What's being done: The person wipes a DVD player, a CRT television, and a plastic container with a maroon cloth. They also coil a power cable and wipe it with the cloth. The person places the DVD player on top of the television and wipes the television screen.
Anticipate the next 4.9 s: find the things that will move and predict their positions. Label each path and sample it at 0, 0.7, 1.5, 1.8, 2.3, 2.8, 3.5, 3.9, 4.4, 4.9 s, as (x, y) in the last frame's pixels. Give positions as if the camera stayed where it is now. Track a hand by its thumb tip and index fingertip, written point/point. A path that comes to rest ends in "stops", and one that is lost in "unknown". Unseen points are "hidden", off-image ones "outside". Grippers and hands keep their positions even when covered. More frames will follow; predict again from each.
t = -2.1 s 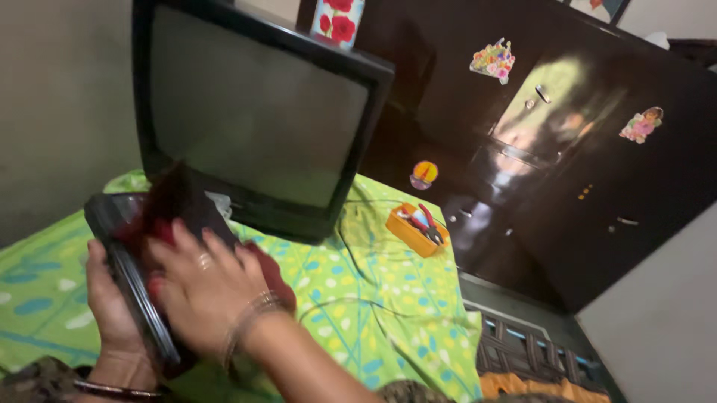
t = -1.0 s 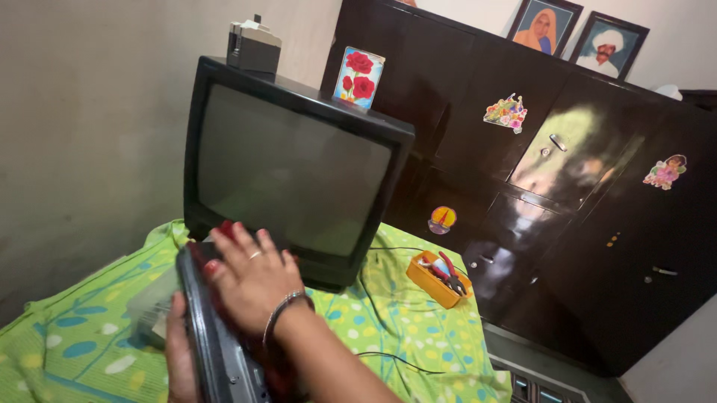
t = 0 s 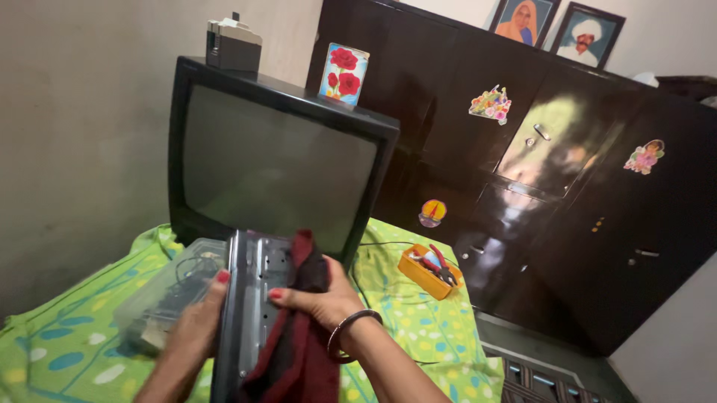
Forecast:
maroon DVD player: (260, 313) (275, 310) (250, 301) (255, 316) (229, 307) (277, 272) (260, 296) (269, 285) (254, 304) (254, 308)
maroon cloth: (297, 336) (314, 333) (282, 334) (288, 310) (268, 330) (293, 300) (362, 297) (270, 304) (282, 303) (303, 326)
left hand: (230, 284)/(251, 306) (268, 317)/(264, 319) (215, 305)/(251, 296) (212, 300)/(246, 277) (149, 362)/(184, 293) (206, 291)/(252, 284) (246, 305)/(252, 290) (230, 303)/(254, 292) (206, 310)/(237, 303) (203, 303)/(240, 305)
right hand: (277, 296)/(312, 260) (298, 295)/(324, 258) (228, 377)/(229, 320) (216, 327)/(218, 272) (175, 399)/(197, 306) (268, 321)/(293, 258) (378, 238)/(389, 223) (236, 342)/(238, 293) (264, 273)/(311, 236) (302, 304)/(321, 295)

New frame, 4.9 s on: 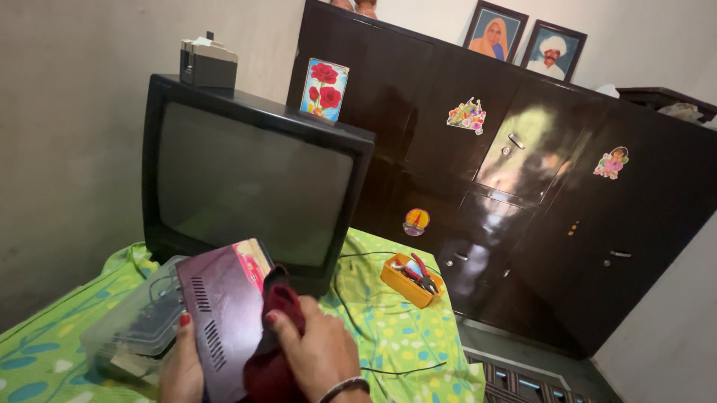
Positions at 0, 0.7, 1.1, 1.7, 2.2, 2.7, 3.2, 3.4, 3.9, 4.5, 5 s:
maroon DVD player: (230, 319) (253, 333) (241, 321) (224, 341) (203, 335) (177, 361) (168, 310) (211, 327) (295, 230) (329, 111) (366, 78)
maroon cloth: (278, 336) (254, 291) (266, 286) (289, 324) (238, 334) (199, 348) (218, 358) (271, 311) (320, 181) (382, 150) (409, 131)
left hand: (175, 316)/(215, 316) (229, 309)/(251, 297) (207, 317)/(226, 314) (144, 308)/(166, 298) (122, 315)/(149, 298) (91, 332)/(147, 305) (73, 315)/(150, 282) (102, 282)/(182, 255) (286, 186)/(298, 188) (319, 13)/(327, 41) (364, 70)/(354, 85)
right hand: (276, 313)/(297, 302) (224, 303)/(240, 262) (257, 301)/(282, 264) (276, 332)/(285, 337) (274, 361)/(252, 312) outside/(93, 367) (247, 394)/(191, 378) (273, 316)/(259, 295) (320, 188)/(308, 150) (382, 114)/(361, 114) (438, 86)/(419, 92)

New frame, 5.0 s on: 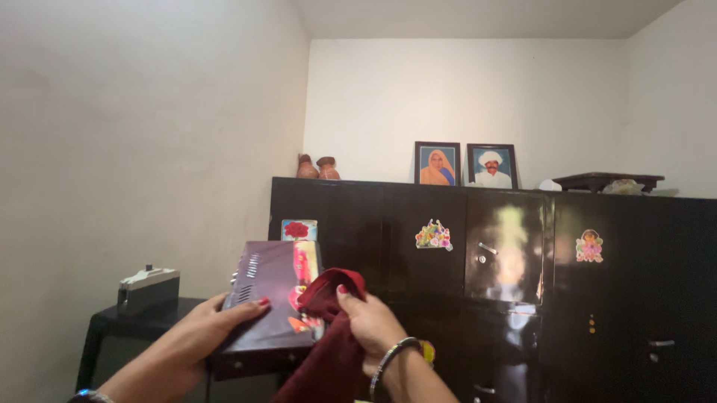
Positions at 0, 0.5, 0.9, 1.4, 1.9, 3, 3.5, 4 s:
maroon DVD player: (272, 302) (256, 297) (266, 259) (277, 301) (281, 313) (239, 323) (234, 317) (234, 317)
maroon cloth: (327, 336) (321, 316) (330, 310) (304, 316) (278, 331) (225, 367) (248, 354) (297, 324)
thin black DVD player cord: hidden hidden (186, 305) (192, 290) (187, 322) (174, 332) (202, 289) (256, 262)
left hand: (262, 305)/(264, 309) (238, 267)/(250, 290) (193, 268)/(214, 301) (165, 294)/(170, 307) (197, 309)/(203, 306) (178, 344)/(171, 346) (191, 281)/(187, 284) (236, 294)/(239, 288)
right hand: (343, 288)/(332, 291) (299, 298)/(295, 248) (306, 270)/(318, 245) (305, 304)/(298, 275) (288, 322)/(284, 293) (226, 340)/(238, 322) (228, 336)/(223, 334) (287, 280)/(292, 280)

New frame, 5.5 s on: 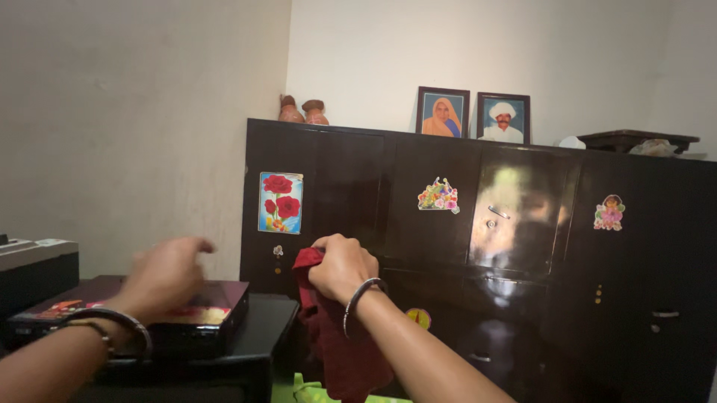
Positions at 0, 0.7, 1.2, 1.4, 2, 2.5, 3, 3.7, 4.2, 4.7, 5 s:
maroon cloth: (336, 330) outside outside outside outside outside outside outside outside outside outside
left hand: (193, 270)/(207, 247) outside/(413, 401) outside outside outside outside outside outside outside outside outside
right hand: (318, 266)/(312, 249) outside outside outside outside outside outside outside outside outside outside

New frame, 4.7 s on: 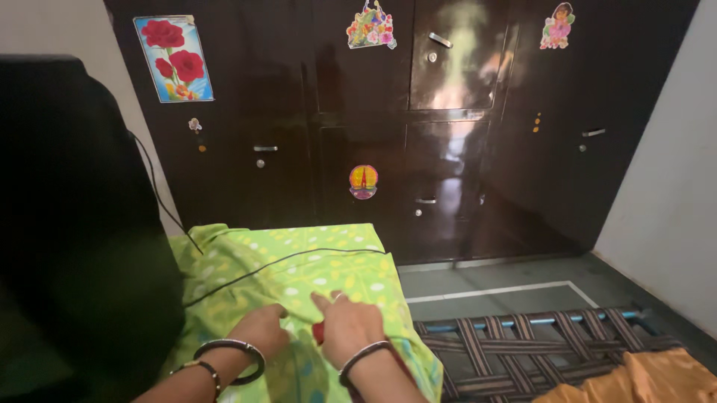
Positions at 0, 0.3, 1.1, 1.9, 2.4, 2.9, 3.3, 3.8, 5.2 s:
maroon cloth: (330, 353) (349, 327) (322, 304) (294, 301) (383, 307) (425, 321) (412, 300) (371, 306) (288, 305)
long black power cable: (286, 257) (286, 257) (246, 274) (235, 281) (312, 260) (333, 232) (357, 223) (324, 233) (267, 264)
left hand: (280, 335)/(282, 315) (278, 311)/(285, 292) (230, 283)/(226, 279) (226, 284)/(227, 293) (271, 264)/(267, 260) (305, 218)/(282, 238) (340, 201)/(322, 219) (315, 225)/(312, 226) (254, 267)/(241, 284)
right hand: (330, 333)/(316, 297) (335, 287)/(340, 276) (294, 261)/(298, 245) (239, 291)/(258, 290) (349, 300)/(364, 276) (387, 300)/(400, 270) (385, 276)/(396, 237) (340, 276)/(358, 231) (263, 303)/(283, 277)

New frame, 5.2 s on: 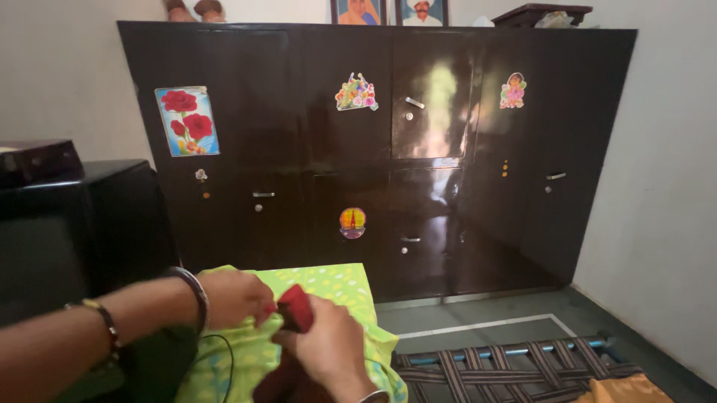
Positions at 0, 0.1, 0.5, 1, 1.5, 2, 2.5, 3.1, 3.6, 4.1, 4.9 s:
maroon cloth: (291, 341) (327, 350) (288, 287) (368, 316) (308, 329) (316, 262) (261, 306) (246, 317) (250, 332) (247, 356) (279, 341)
long black power cable: (276, 310) (278, 294) (269, 296) (235, 282) (272, 283) (300, 191) (257, 190) (234, 187) (262, 196) (301, 294) (333, 292)
left hand: (265, 312)/(255, 327) (232, 293)/(231, 301) (250, 307)/(248, 316) (191, 265)/(200, 279) (240, 271)/(243, 283) (307, 222)/(311, 224) (257, 159)/(264, 159) (262, 200)/(267, 208) (271, 227)/(277, 227) (263, 320)/(276, 298) (200, 400)/(199, 398)
right hand: (274, 340)/(288, 320) (309, 336)/(325, 308) (252, 320)/(300, 251) (350, 295)/(372, 289) (311, 315)/(324, 288) (365, 234)/(313, 221) (288, 258)/(279, 269) (256, 282)/(245, 284) (253, 297)/(244, 294) (264, 313)/(266, 299) (303, 303)/(304, 286)

